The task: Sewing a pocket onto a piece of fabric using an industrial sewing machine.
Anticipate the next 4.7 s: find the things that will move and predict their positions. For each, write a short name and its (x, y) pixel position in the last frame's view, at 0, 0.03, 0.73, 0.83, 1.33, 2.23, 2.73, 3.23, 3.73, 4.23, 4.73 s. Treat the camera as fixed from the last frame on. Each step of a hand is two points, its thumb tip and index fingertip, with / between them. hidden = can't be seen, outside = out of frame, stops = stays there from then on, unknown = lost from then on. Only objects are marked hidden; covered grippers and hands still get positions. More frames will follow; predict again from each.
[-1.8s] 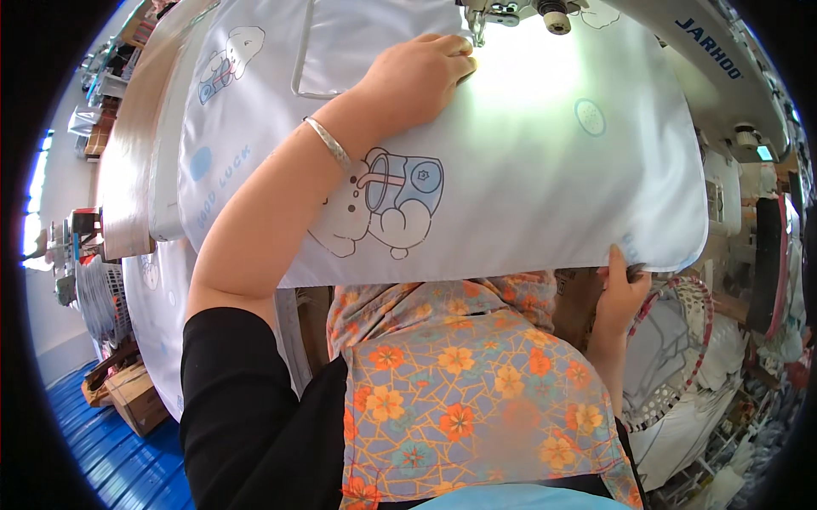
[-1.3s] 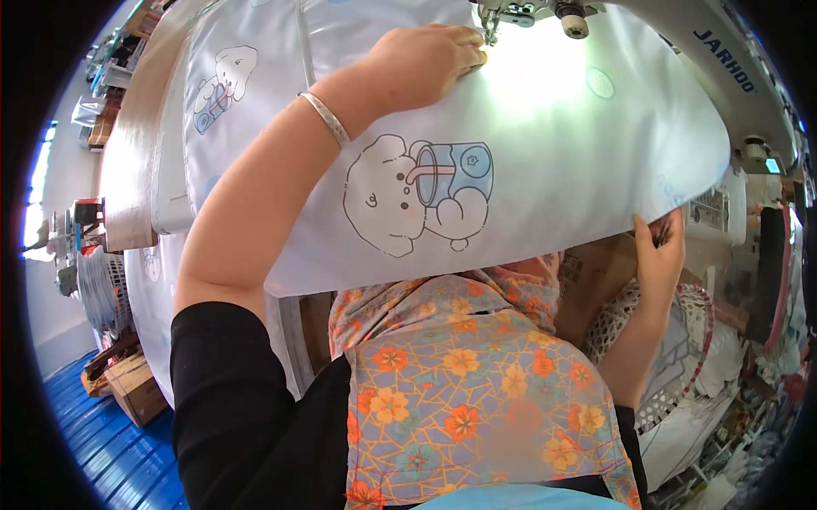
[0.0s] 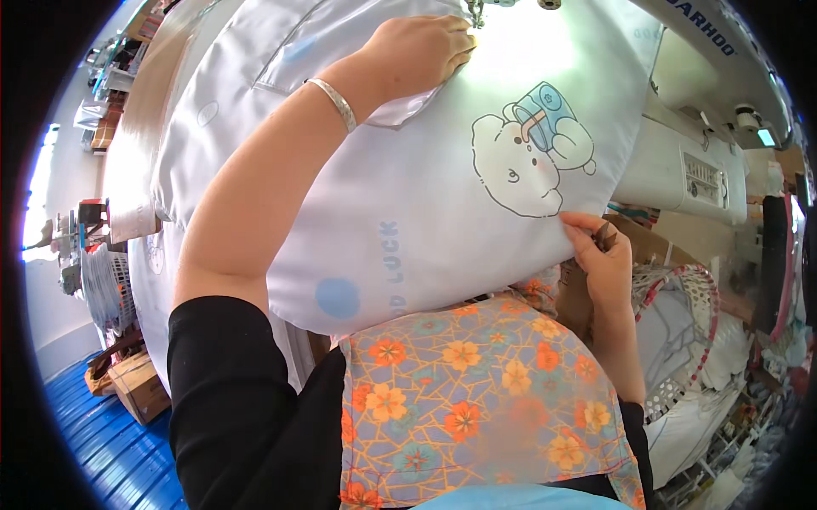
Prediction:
white puppy-print fabric panel with pocket: (415, 153) (415, 153) (414, 143) (407, 143) (396, 149) (398, 136) (401, 135) (401, 126) (404, 113) (398, 103) (361, 103)
small metal thread snips: (604, 237) (605, 237) (657, 136) (644, 109) (494, 116) (503, 107) (501, 114) (506, 88) (524, 67) (561, 61) (357, 48)
left hand: (465, 52)/(468, 45) (466, 52)/(468, 45) (472, 57)/(475, 45) (470, 66)/(473, 49) (275, 129)/(287, 105) (268, 117)/(288, 94) (267, 117)/(288, 91) (270, 97)/(292, 72) (279, 70)/(300, 50) (276, 71)/(282, 51) (297, 54)/(290, 50)
right hand: (570, 228)/(565, 215) (571, 227)/(566, 215) (634, 135)/(626, 124) (616, 109)/(611, 94) (499, 109)/(478, 94) (504, 96)/(483, 82) (495, 98)/(491, 93) (500, 81)/(483, 65) (524, 63)/(506, 47) (560, 63)/(546, 43) (356, 58)/(356, 41)

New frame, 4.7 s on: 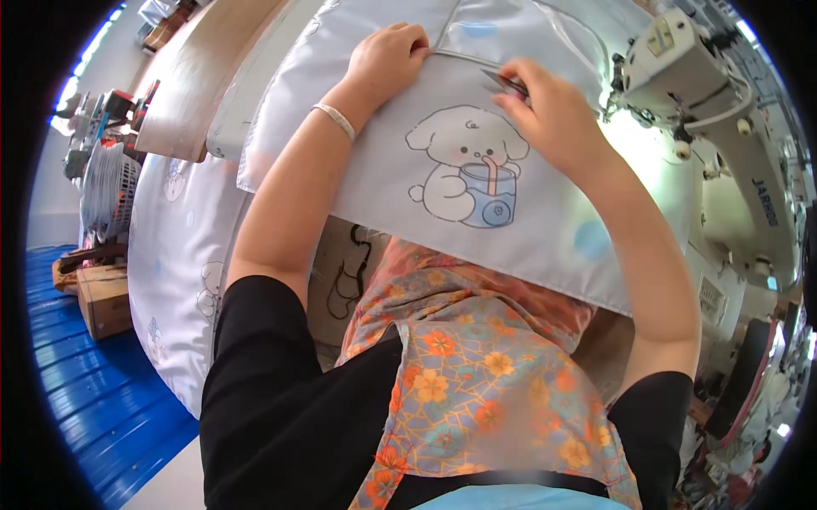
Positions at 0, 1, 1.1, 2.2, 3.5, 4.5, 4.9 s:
white puppy-print fabric panel with pocket: (466, 127) (459, 118) (459, 104) (463, 47) hidden hidden hidden
white puppy-print fabric panel: (179, 261) (179, 261) (179, 261) (179, 261) (155, 269) (503, 245) (612, 240)
small metal thread snips: (506, 85) (456, 51) (527, 94) (675, 185) (669, 172) (556, 237) (638, 315)
left hand: (429, 52)/(421, 43) (423, 37)/(426, 34) (407, 29)/(409, 26) (478, 151)/(485, 131) (144, 254)/(150, 250) (567, 138)/(582, 115) (458, 71)/(464, 50)
right hand: (502, 94)/(506, 78) (463, 56)/(472, 49) (513, 104)/(520, 89) (659, 182)/(656, 170) (664, 170)/(659, 160) (567, 230)/(560, 206) (633, 302)/(628, 284)

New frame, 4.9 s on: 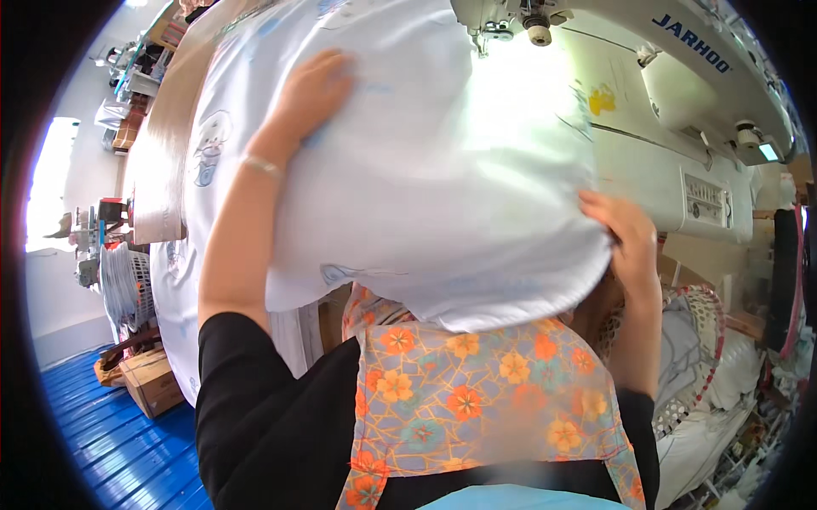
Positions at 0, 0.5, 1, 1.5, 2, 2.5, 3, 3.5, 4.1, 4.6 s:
white puppy-print fabric panel: (396, 166) (396, 150) (415, 148) (432, 163) (428, 166) (412, 150) (406, 160) (424, 156) (433, 157) (431, 157)
small metal thread snips: (613, 236) hidden hidden hidden hidden hidden (706, 292) hidden hidden (696, 337)
left hand: (343, 81)/(343, 60) (217, 140)/(203, 136) (222, 151)/(212, 140) (214, 155)/(207, 146) (218, 152)/(207, 144) (206, 196)/(194, 193) (171, 250)/(180, 253) (374, 27)/(370, 10) (442, 1)/outside (435, 200)/(462, 146)
right hand: (602, 224)/(587, 206) (625, 240)/(632, 224) (634, 254)/(640, 241) (626, 253)/(634, 237) (641, 251)/(645, 235) (623, 290)/(622, 275) (675, 281)/(680, 274) (611, 287)/(614, 283) (603, 294)/(607, 283) (684, 322)/(685, 324)

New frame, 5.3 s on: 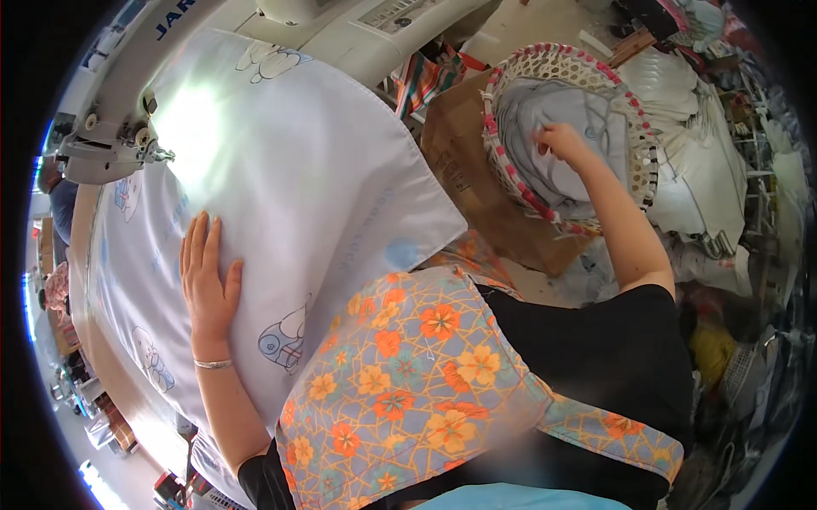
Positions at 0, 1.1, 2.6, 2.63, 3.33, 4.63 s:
white puppy-print fabric panel: (268, 204) (268, 204) (268, 204) (268, 204) (313, 255) (279, 244)
white pocket piece with gray trim: (568, 134) (206, 323) (196, 256) (199, 257) (197, 254) (158, 251)
small metal thread snips: (541, 138) (244, 209) (191, 131) (191, 129) (212, 147) (223, 180)
left hand: (233, 256)/(215, 215) (169, 240)/(165, 231) (186, 199)/(180, 187) (195, 189)/(189, 175) (203, 176)/(193, 162) (193, 413)/(177, 413)
right hand: (533, 140)/(539, 148) (238, 234)/(250, 230) (192, 150)/(203, 139) (192, 148)/(203, 138) (214, 142)/(196, 147) (228, 168)/(206, 176)

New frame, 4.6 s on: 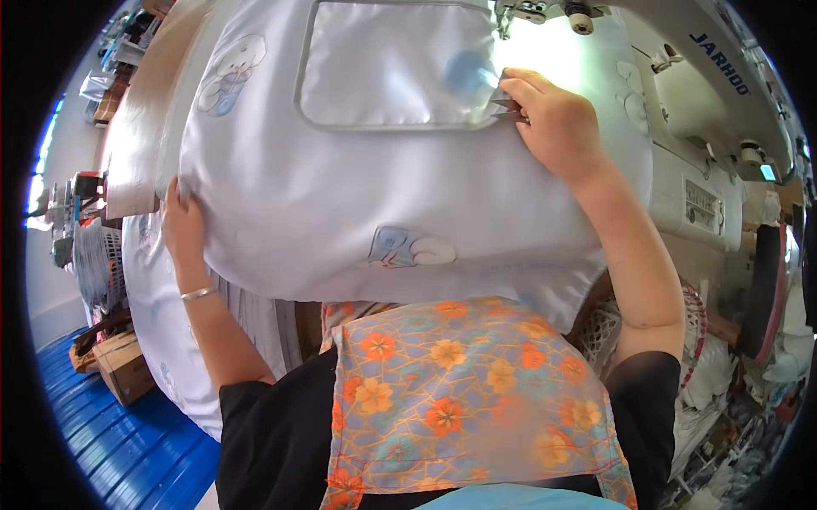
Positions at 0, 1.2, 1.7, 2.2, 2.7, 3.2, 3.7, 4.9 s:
white puppy-print fabric panel: (408, 159) (400, 159) (437, 157) (433, 165) (435, 152) (436, 156) (439, 149) (442, 147)
white pocket piece with gray trim: (398, 66) (387, 59) (398, 52) (394, 61) (390, 48) (387, 44) (390, 27) (375, 35)
small metal thread snips: (508, 110) (504, 135) (600, 209) (645, 270) (637, 273) (549, 322) (591, 320) (570, 284)
left hand: (188, 194)/(174, 176) (484, 94)/(505, 76) (474, 108)/(499, 87) (489, 109)/(502, 97) (483, 88)/(497, 79) (476, 85)/(495, 75) (473, 63)/(489, 52) (476, 56)/(487, 48)
right hand: (521, 108)/(505, 86) (514, 132)/(499, 111) (587, 185)/(592, 163) (623, 260)/(626, 261) (616, 262)/(619, 268) (564, 298)/(567, 292) (580, 293)/(596, 283) (554, 269)/(564, 255)

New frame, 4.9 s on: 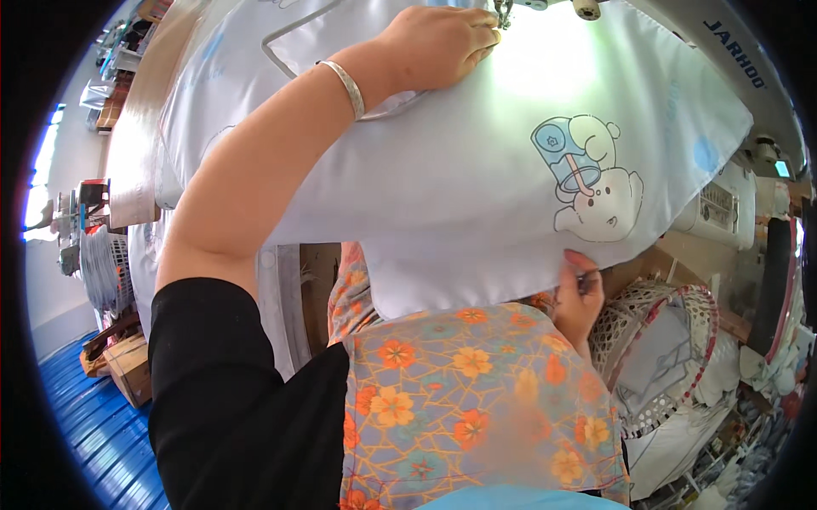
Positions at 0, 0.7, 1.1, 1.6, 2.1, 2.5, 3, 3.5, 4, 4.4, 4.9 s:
white puppy-print fabric panel: (447, 147) (445, 155) (450, 142) (452, 153) (457, 153) (457, 145) (472, 141) (473, 145) (445, 133) (422, 135) (425, 153)
white pocket piece with gray trim: (370, 32) (390, 51) (407, 42) (406, 56) (405, 43) (404, 31) (411, 19) (406, 17) (389, 18) (366, 28) (362, 20)
small metal thread snips: (582, 283) (691, 246) (702, 221) (565, 301) (591, 303) (585, 296) (609, 283) (633, 267) (684, 178) (657, 222) (562, 257)
left hand: (478, 49)/(489, 40) (494, 60)/(491, 47) (496, 66)/(502, 53) (498, 92)/(506, 70) (501, 83)/(502, 68) (494, 75)/(504, 63) (483, 72)/(494, 50) (487, 78)/(490, 54) (476, 61)/(483, 49) (470, 58)/(472, 48) (464, 52)/(477, 41)
right hand: (566, 268)/(575, 253) (673, 230)/(674, 209) (686, 207)/(691, 193) (591, 270)/(585, 281) (611, 275)/(615, 279) (603, 265)/(611, 260) (609, 255)/(628, 242) (618, 237)/(646, 226) (668, 162)/(686, 148) (634, 193)/(652, 170) (529, 246)/(524, 235)

